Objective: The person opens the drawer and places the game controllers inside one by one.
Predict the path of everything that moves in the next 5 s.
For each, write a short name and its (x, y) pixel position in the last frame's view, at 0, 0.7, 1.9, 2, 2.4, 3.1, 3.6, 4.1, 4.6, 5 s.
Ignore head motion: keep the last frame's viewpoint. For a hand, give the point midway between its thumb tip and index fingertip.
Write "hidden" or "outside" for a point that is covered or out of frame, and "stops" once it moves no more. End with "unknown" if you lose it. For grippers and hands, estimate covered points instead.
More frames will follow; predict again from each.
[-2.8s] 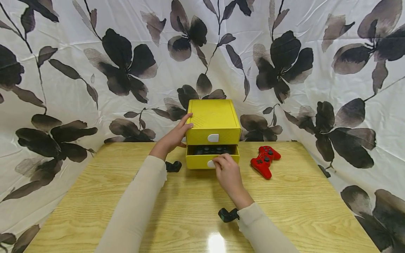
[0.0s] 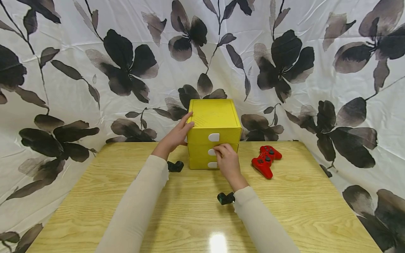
right hand: (208, 149) (212, 156) (208, 161) (207, 161) (207, 161) (207, 162) (207, 162) (207, 164) (207, 166) (208, 167)

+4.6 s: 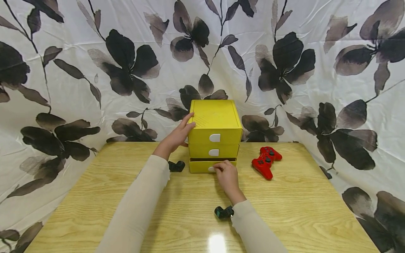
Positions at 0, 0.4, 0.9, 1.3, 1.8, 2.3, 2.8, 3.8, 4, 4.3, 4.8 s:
yellow drawer with white tab: (213, 167) (213, 169) (213, 171) (213, 174) (213, 177) (213, 180) stops
right hand: (208, 166) (208, 168) (209, 170) (210, 173) (209, 177) (209, 180) (209, 182) (218, 178) (222, 176) (229, 172) (237, 165)

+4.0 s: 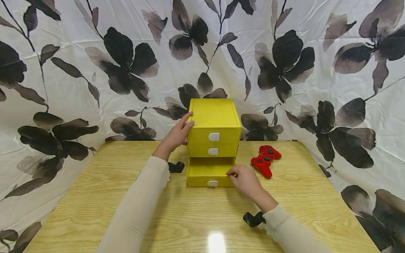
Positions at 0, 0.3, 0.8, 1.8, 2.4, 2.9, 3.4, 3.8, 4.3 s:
right hand: (222, 175) (228, 171) (237, 164) (250, 158) (255, 159) (256, 159) (256, 160) (257, 160) (260, 166)

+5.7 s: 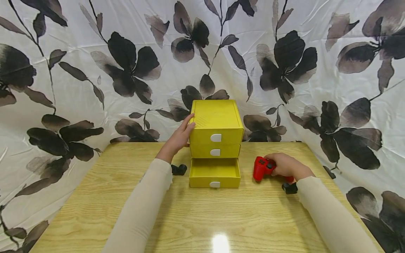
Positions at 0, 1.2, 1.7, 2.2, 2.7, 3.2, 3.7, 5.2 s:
red game controller: (273, 167) (265, 159) (263, 158) (257, 157) (248, 157) (238, 157) (230, 157) (213, 161)
right hand: (261, 166) (254, 157) (251, 156) (247, 154) (239, 153) (231, 153) (223, 154) (208, 158)

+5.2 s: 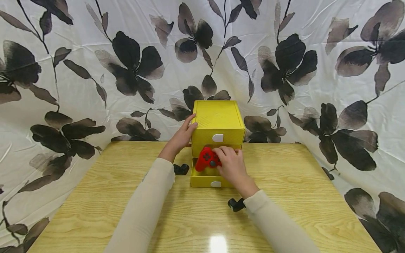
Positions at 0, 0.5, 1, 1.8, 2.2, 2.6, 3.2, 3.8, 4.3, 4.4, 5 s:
red game controller: (215, 160) (214, 163) (213, 165) (214, 169) (214, 171) stops
right hand: (210, 157) (208, 159) (207, 162) (207, 165) (206, 168) (207, 169) (207, 172) (207, 171) (209, 167) stops

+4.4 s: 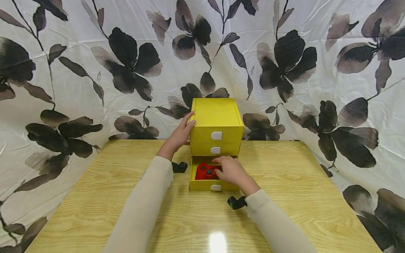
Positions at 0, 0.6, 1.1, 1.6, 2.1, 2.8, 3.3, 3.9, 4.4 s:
right hand: (208, 166) (208, 167) (211, 171) (211, 179) (211, 185) (211, 185) (209, 185) (210, 183) (212, 181)

